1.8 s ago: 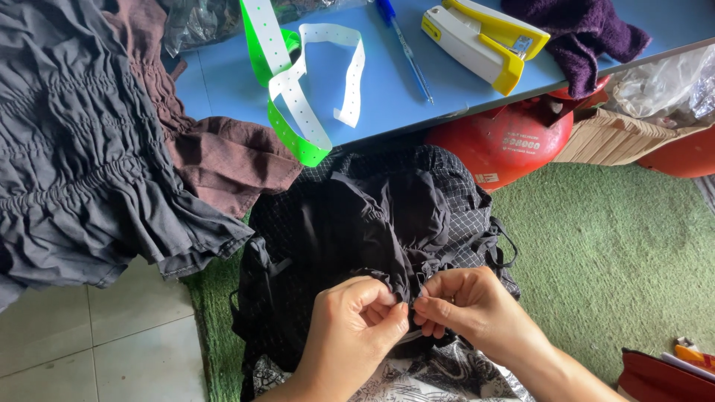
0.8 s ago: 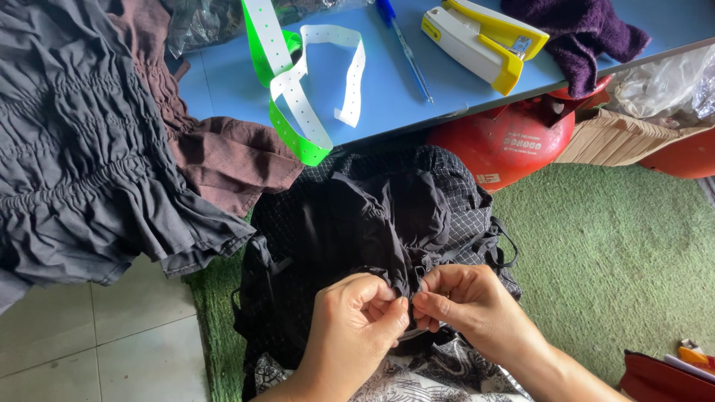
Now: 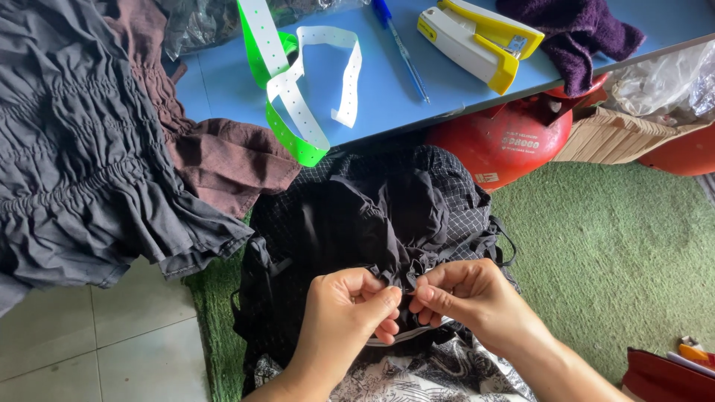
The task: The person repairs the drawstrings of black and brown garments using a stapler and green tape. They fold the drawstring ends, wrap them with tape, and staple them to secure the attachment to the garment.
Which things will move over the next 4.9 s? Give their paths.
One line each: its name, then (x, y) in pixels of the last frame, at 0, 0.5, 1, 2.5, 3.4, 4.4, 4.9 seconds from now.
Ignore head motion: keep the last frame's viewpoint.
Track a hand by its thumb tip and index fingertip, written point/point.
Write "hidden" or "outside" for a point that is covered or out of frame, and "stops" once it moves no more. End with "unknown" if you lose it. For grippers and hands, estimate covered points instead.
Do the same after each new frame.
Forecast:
black top with white elastic: (374, 243) (377, 243) (384, 237) (381, 249) (393, 210) (445, 223) (246, 229)
left hand: (396, 296)/(393, 308) (396, 299)/(388, 310) (403, 287)/(398, 257) (372, 303)/(355, 254) (239, 229)/(267, 213) (291, 313)/(267, 232) outside
right hand: (421, 295)/(416, 300) (412, 299)/(413, 306) (425, 274)/(430, 286) (440, 300)/(425, 246) (553, 168)/(517, 141) (566, 223)/(565, 164) unknown

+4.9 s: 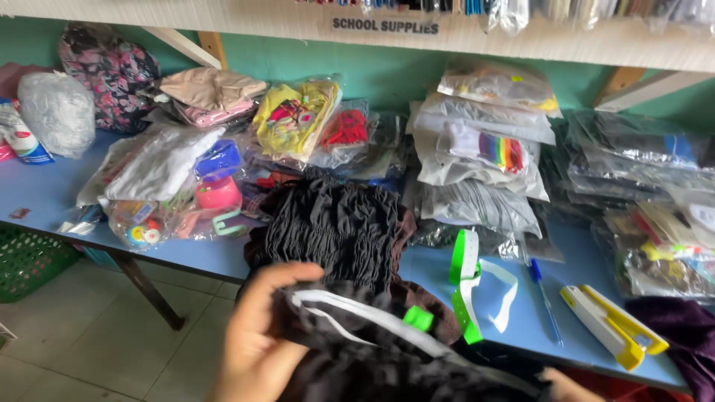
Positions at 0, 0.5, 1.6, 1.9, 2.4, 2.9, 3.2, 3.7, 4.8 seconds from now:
black top with white elastic: (385, 363) (280, 320) (263, 148) stops
black smocked top with straps: (333, 234) (333, 234) (330, 266) (340, 272) (367, 283) (366, 392) (429, 368) (548, 363) (518, 391)
left hand: (322, 335)/(317, 270) (210, 250)/(231, 201) (308, 166)/(307, 154) (322, 202)/(318, 188) (330, 221)/(324, 225) (282, 358)/(321, 358) (369, 374)/(377, 331) (471, 346)/(479, 323) outside/(457, 384)

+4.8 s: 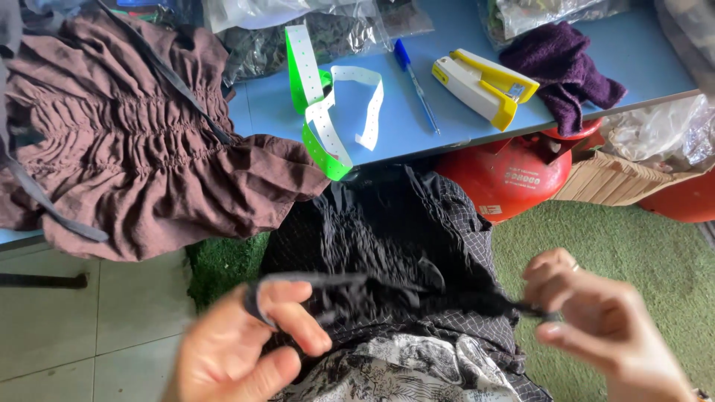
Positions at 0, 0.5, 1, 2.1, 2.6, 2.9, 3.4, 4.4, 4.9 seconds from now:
black smocked top with straps: (385, 251) (417, 191) (394, 265) (385, 269) (385, 269) (385, 269) (385, 269) (385, 269) (392, 255)
roll of green label tape: (324, 109) (324, 109) (324, 109) (313, 105) (303, 96) (302, 96) (299, 97) (314, 92) (329, 130)
small piece of green tape: hidden hidden hidden hidden hidden hidden hidden (440, 293) (475, 236)
left hand: (296, 363)/(307, 286) outside unknown
right hand: (529, 336)/(542, 331) outside (551, 364)/(533, 345) (389, 163)/(409, 146) (390, 161)/(401, 148) (389, 159)/(402, 137) (392, 155)/(400, 148) (480, 359)/(449, 295) (477, 301)/(484, 240)

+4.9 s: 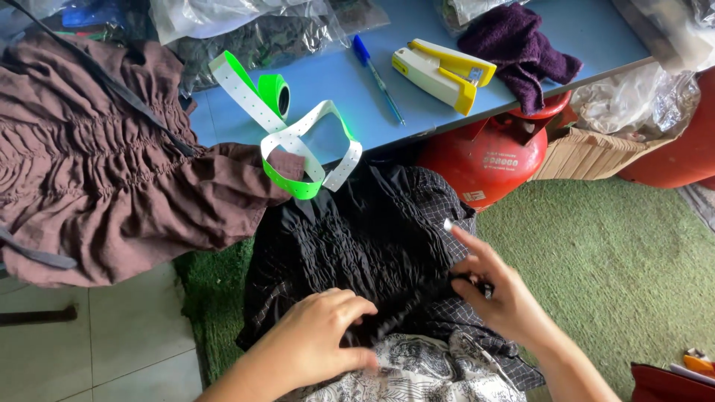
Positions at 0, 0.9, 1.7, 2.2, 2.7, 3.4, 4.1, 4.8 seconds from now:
black smocked top with straps: (363, 251) (364, 265) (367, 263) (368, 271) (357, 255) (372, 251) (370, 202) (343, 126)
small piece of green tape: (448, 224) (490, 212) (566, 180) (412, 194) (422, 263) (458, 143) outside outside
left hand: (374, 359)/(371, 310) (289, 367)/(300, 354) (361, 299)/(369, 292) (354, 287)/(356, 275) (378, 377)/(373, 334) (329, 292)/(318, 286) (254, 179)/(239, 179) (199, 104)/(168, 62)
right hand: (456, 288)/(456, 227) (506, 283)/(497, 216) (550, 265)/(568, 186) (419, 267)/(420, 200) (452, 339)/(429, 262) (445, 225)/(457, 147) (498, 126)/outside (498, 24)/outside

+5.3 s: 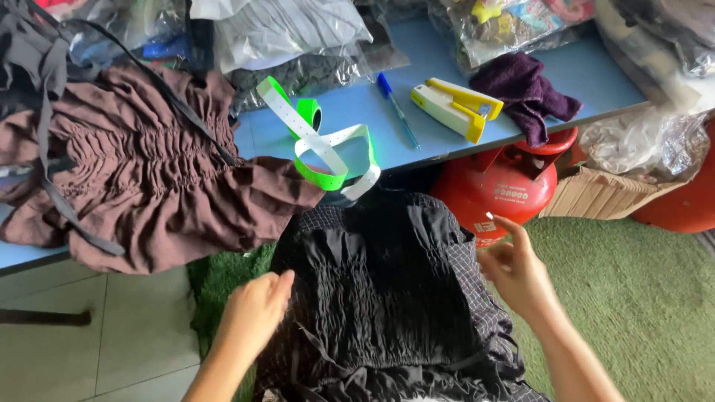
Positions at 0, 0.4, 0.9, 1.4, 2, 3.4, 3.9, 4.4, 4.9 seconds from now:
black smocked top with straps: (385, 290) (382, 282) (382, 280) (383, 272) (376, 188) (406, 275) (401, 271) stops
small piece of green tape: (489, 216) (513, 173) (506, 173) (446, 260) (642, 8) (550, 200) (438, 265) (475, 216) (481, 223)
left hand: (295, 280)/(286, 312) (285, 247)/(287, 257) (296, 238)/(287, 239) (319, 316)/(354, 308) (206, 141)/(237, 177) (373, 382)/(363, 358) (350, 370)/(347, 356) (342, 308)/(339, 321) (341, 317)/(336, 324)
right hand: (478, 263)/(493, 221) (475, 220)/(518, 187) (463, 217)/(513, 182) (460, 315)/(447, 261) (540, 105)/(636, 32) (522, 263)/(554, 206) (465, 335)/(445, 270) (466, 278)/(480, 221) (473, 284)/(484, 228)

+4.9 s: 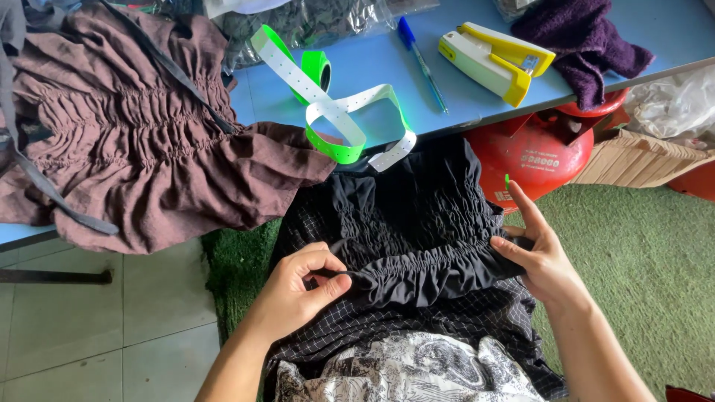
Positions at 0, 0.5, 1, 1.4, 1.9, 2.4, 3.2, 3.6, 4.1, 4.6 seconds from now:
black smocked top with straps: (416, 229) (415, 234) (413, 225) (411, 223) (404, 227) (400, 228) (407, 230) (408, 230) stops
small piece of green tape: (507, 180) (507, 189) (515, 183) (493, 195) (426, 178) (416, 192) (417, 304) (419, 303) (407, 310) (425, 249)
left hand: (350, 279)/(344, 286) (335, 252)/(318, 252) (411, 291)/(397, 271) (384, 267)/(389, 263) (376, 265)/(379, 260) (393, 274)/(395, 272) (396, 315)/(406, 289) (379, 285)/(385, 279) (373, 279)/(366, 247) (379, 277)/(384, 254)
right hand: (493, 246)/(510, 186) (501, 266)/(512, 192) (500, 250)/(519, 187) (484, 272)/(499, 201) (414, 265)/(433, 186) (411, 271)/(424, 197) (436, 321)/(426, 305) (440, 326)/(426, 309) (433, 329)/(416, 313) (448, 272)/(431, 250)

